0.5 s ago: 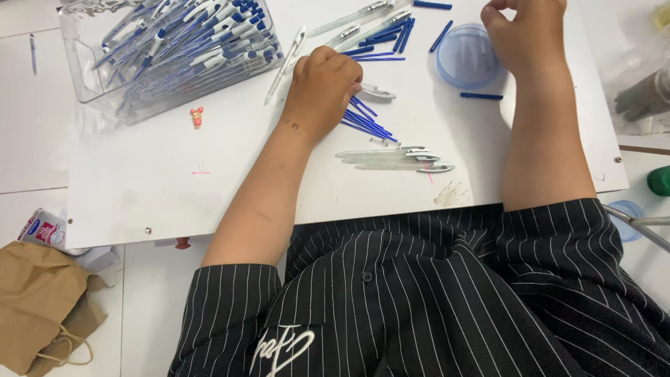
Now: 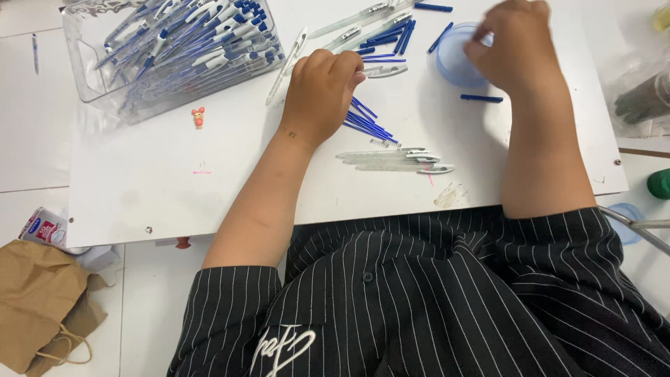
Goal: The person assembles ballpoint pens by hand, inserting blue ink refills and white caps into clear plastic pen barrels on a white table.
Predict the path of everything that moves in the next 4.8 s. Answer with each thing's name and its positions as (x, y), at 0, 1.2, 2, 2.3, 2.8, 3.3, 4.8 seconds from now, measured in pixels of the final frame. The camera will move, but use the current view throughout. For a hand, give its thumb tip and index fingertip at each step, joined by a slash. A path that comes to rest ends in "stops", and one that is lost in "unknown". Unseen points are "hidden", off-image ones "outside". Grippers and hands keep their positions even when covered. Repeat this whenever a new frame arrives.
clear pen barrel with white clip: (373, 72) (361, 51) (340, 44) (343, 46) (346, 54) (354, 56) (363, 68)
thin blue ink refill: (373, 55) (373, 55) (402, 34) (407, 32) (404, 40) hidden hidden
left hand: (357, 75)/(355, 77) (342, 62)/(349, 64) (319, 55)/(331, 58) (314, 63)/(329, 59) (314, 71)/(328, 68) (335, 66)/(340, 69) (347, 74)/(354, 78)
right hand: (471, 42)/(473, 44) (402, 40)/(396, 37) (448, 36)/(438, 38) (455, 34)/(444, 38) (452, 28)/(443, 36) (418, 36)/(412, 13) (437, 17)/(439, 8)

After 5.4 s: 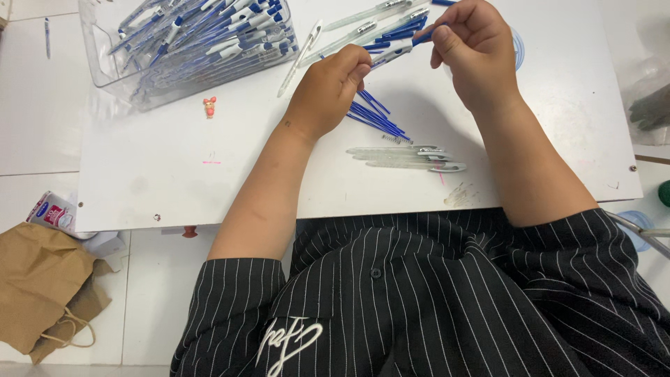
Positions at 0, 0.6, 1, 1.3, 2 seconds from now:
left hand: (364, 67)/(366, 73) (365, 68)/(369, 75) (366, 71)/(367, 79) (367, 70)/(366, 78) (215, 49)/(234, 32)
right hand: (436, 27)/(442, 23) (423, 46)/(418, 40) (425, 49)/(423, 45) (422, 44)/(422, 49) (501, 21)/(480, 13)

